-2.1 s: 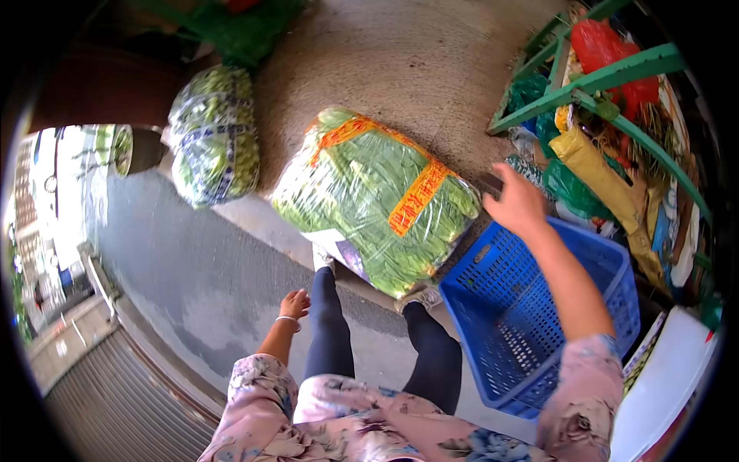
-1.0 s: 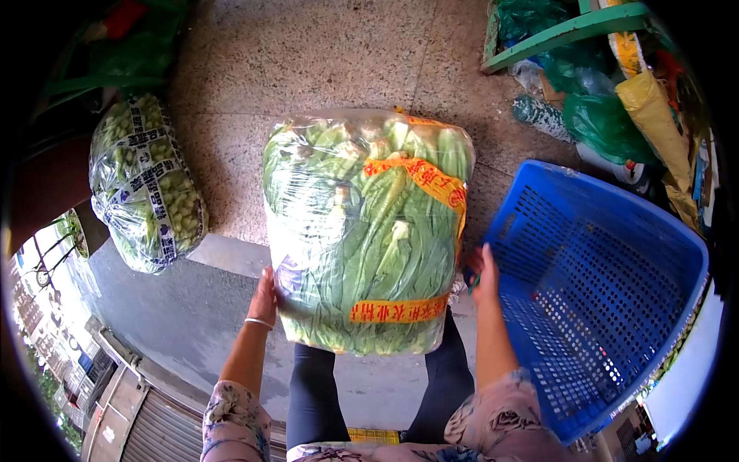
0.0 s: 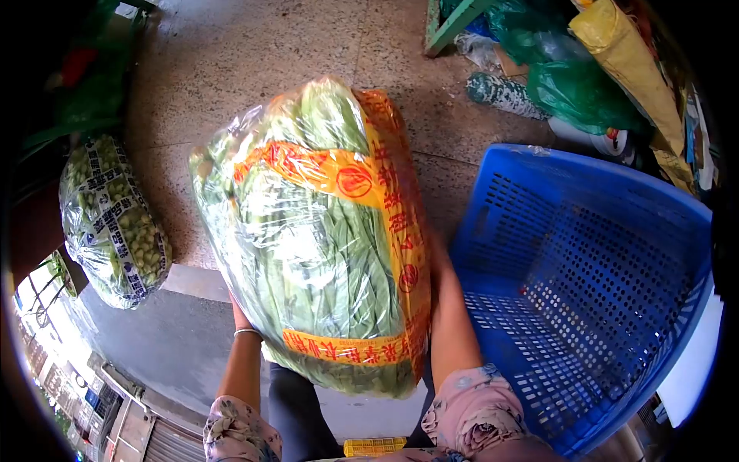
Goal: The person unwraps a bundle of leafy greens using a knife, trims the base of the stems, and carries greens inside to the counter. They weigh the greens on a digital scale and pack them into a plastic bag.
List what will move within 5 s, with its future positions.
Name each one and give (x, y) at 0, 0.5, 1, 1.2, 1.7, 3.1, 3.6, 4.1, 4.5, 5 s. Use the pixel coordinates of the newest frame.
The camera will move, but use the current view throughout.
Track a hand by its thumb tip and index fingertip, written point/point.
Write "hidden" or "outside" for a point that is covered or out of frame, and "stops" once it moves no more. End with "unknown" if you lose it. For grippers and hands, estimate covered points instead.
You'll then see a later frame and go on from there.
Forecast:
plastic-wrapped bundle of leafy greens with orange tape: (323, 237) (436, 215) (418, 242) (422, 256) (432, 235) (361, 200) (489, 323) (502, 370) (465, 314) (428, 313)
small green-handled knife: hidden hidden (497, 248) hidden hidden hidden (579, 267) (495, 379) (479, 407) (445, 378)
left hand: (230, 284)/(253, 272) (321, 219)/(350, 221) (322, 242)/(321, 219) (358, 212)/(348, 190) (419, 161)/(369, 172) (458, 348)/(418, 364) outside outside (409, 379)/(400, 333) (377, 366)/(364, 345)
right hand: (421, 221)/(405, 223) (498, 260)/(492, 269) (481, 237)/(490, 252) (477, 247)/(481, 258) (478, 286)/(480, 285) (542, 20)/(556, 37) (591, 292)/(586, 270) (488, 396)/(488, 377) (474, 422)/(470, 410) (456, 396)/(453, 386)

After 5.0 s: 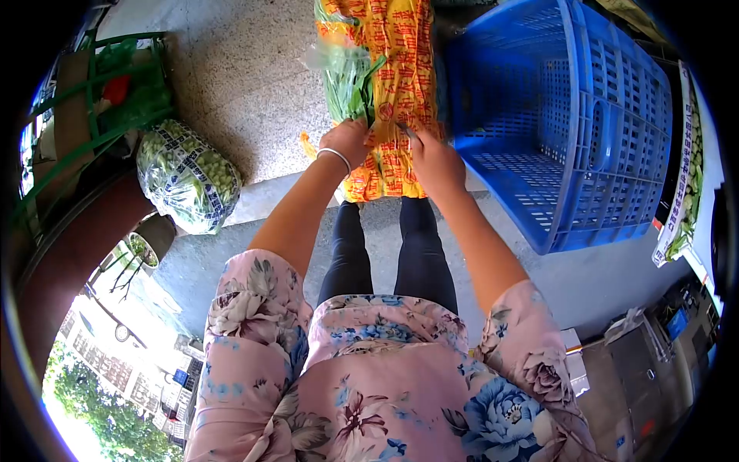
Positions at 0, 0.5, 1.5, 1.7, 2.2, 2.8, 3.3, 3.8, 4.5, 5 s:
plastic-wrapped bundle of leafy greens with orange tape: (379, 92) (377, 98) (374, 104) (371, 110) (379, 102) (327, 96) (320, 107) (351, 99) (367, 70) (351, 59)
small green-handled knife: (405, 131) (407, 155) (408, 205) (403, 209) (450, 198) (438, 187) (428, 179) (426, 124) (417, 103) (431, 22)
left hand: (373, 146)/(362, 135) (348, 157)/(341, 152) (363, 210)/(374, 178) (367, 207)/(379, 188) (430, 133)/(418, 133) (382, 148)/(376, 153) (388, 217)/(379, 220) (377, 243)/(376, 241) (377, 44)/(390, 59) (355, 35)/(369, 40)
right hand: (417, 142)/(420, 143) (395, 150)/(398, 149) (391, 201)/(391, 204) (387, 205)/(388, 209) (427, 199)/(433, 205) (416, 106)/(416, 103) (435, 181)/(443, 184) (404, 131)/(416, 142) (414, 77)/(414, 84) (421, 27)/(438, 43)

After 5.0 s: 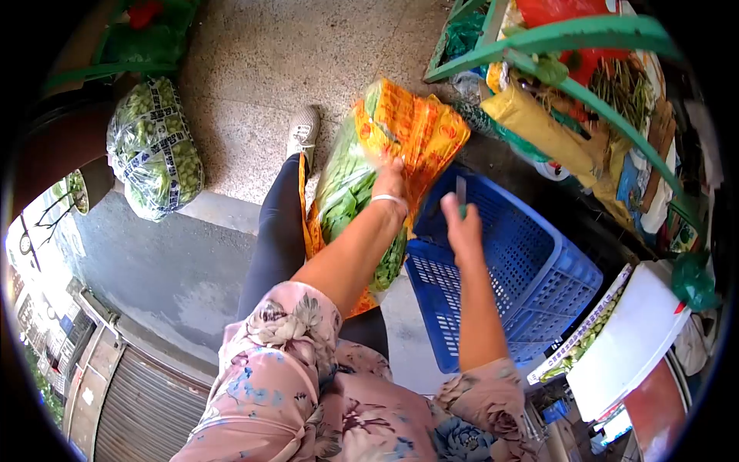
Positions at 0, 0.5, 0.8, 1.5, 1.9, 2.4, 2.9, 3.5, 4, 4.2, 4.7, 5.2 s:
plastic-wrapped bundle of leafy greens with orange tape: (381, 179) (347, 137) (353, 135) (411, 131) (484, 158) (447, 53) (350, 123) (355, 88) (352, 51) (345, 44) (344, 53) (354, 104)
small green-handled knife: (462, 196) (447, 164) (413, 138) (437, 134) (405, 198) (369, 268) (416, 110) (395, 159) (374, 120) (373, 111) (428, 98) (426, 100)
left hand: (397, 159)/(402, 162) (385, 166)/(389, 171) (386, 167)/(393, 165) (379, 171)/(389, 175) (372, 175)/(382, 183) (308, 158)/(329, 157) (275, 122)/(270, 125) (367, 91)/(369, 89) (366, 87)/(366, 83) (366, 89)/(367, 86) (355, 80)/(355, 78) (337, 71)/(332, 70)
right hand: (453, 200)/(454, 213) (455, 157)/(465, 164) (427, 137)/(436, 142) (440, 150)/(448, 163) (410, 200)/(414, 208) (375, 274)/(380, 281) (412, 119)/(426, 111) (405, 145)/(391, 154) (379, 110)/(370, 113) (379, 97)/(371, 94) (430, 92)/(421, 99) (428, 102)/(433, 96)

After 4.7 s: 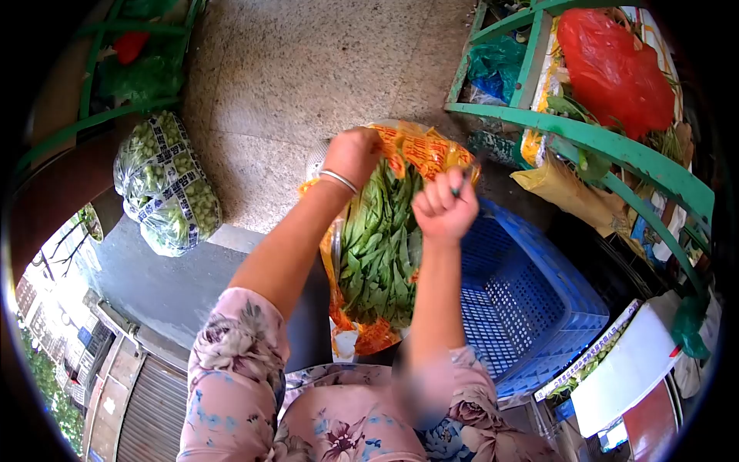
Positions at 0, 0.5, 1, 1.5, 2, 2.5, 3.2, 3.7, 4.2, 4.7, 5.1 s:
plastic-wrapped bundle of leafy greens with orange tape: (383, 237) (387, 236) (398, 198) (415, 318) (435, 367) (394, 342) (372, 413) stops
small green-handled knife: (458, 185) (452, 162) (502, 171) (447, 306) (411, 332) (399, 310) (422, 346) (445, 381) (407, 447) (379, 452) (380, 457)
head of long-leaf lettuce: hidden hidden hidden hidden hidden hidden (409, 297) (427, 357) (354, 438) stops
left hand: (378, 148)/(377, 145) (356, 129)/(351, 126) (323, 131)/(316, 128) (348, 300)/(321, 279) (338, 324)/(334, 321) (330, 290)/(328, 282) (283, 352)/(281, 345) (314, 363)/(314, 353) (368, 446)/(383, 436) (366, 453)/(380, 443) (370, 449)/(384, 439)
right hand: (461, 174)/(451, 189) (454, 164)/(460, 157) (490, 163)/(492, 167) (444, 294)/(438, 298) (396, 336)/(400, 334) (389, 304)/(394, 303) (399, 320)/(403, 316) (432, 376)/(429, 370) (397, 448)/(404, 440) (372, 458)/(395, 448) outside/(397, 453)

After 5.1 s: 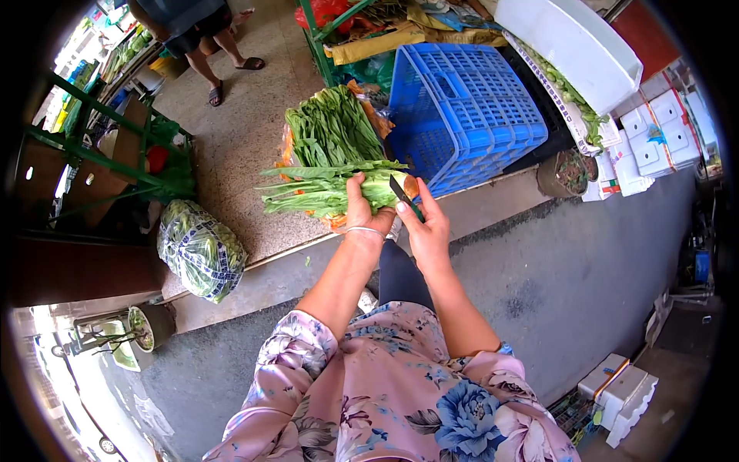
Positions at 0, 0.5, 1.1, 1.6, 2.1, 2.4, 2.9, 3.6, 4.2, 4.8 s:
small green-handled knife: (404, 198) (452, 209) (423, 214) (458, 213) (481, 228) (494, 226) (471, 232) (480, 208) (490, 197) (407, 180)
head of long-leaf lettuce: (344, 191) (372, 171) (373, 175) (387, 180) (413, 176) (400, 162) (403, 128) (407, 149) (368, 166) (283, 135)
left hand: (361, 171)/(376, 167) (358, 164)/(385, 155) (373, 163)/(396, 160) (387, 168)/(416, 164) (407, 167)/(436, 164) (395, 181)/(415, 173) (406, 191)/(418, 167) (423, 183)/(433, 170) (361, 175)/(369, 157) (293, 137)/(305, 129)
right hand: (400, 203)/(418, 179) (453, 212)/(448, 207) (421, 218)/(444, 191) (453, 212)/(468, 190) (490, 212)/(471, 210) (477, 224)/(474, 225) (474, 212)/(444, 200) (466, 216)/(468, 203) (484, 205)/(483, 204) (397, 182)/(398, 184)

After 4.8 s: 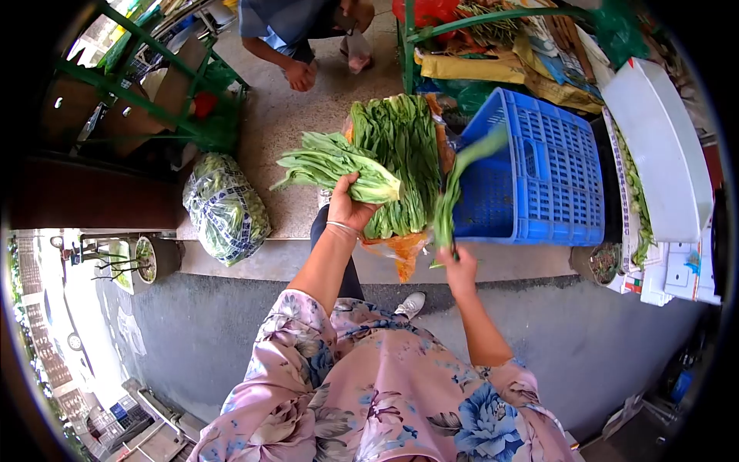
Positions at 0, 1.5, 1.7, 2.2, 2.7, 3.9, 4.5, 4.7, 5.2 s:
small green-handled knife: (454, 248) (438, 222) (457, 220) (471, 242) (491, 274) (501, 295) (485, 287) (470, 280) (465, 308)
head of long-leaf lettuce: (344, 169) (344, 59) stops
head of long-leaf lettuce: hidden (416, 185) (427, 178) (428, 202) (449, 227) (446, 243) (439, 218) (451, 211) (394, 175)
left hand: (355, 172)/(370, 162) (358, 144)/(362, 146) (414, 198)/(413, 208) (451, 201)/(455, 200) (474, 229)/(475, 227) (462, 254)/(466, 253) (457, 245)/(442, 237) (461, 246)/(439, 237) (402, 218)/(398, 202)
right hand: (444, 248)/(443, 248) (422, 225)/(427, 224) (446, 217)/(443, 220) (475, 253)/(482, 234) (489, 279)/(499, 256) (500, 297)/(498, 285) (475, 290)/(481, 284) (458, 284)/(457, 278) (456, 312)/(460, 320)

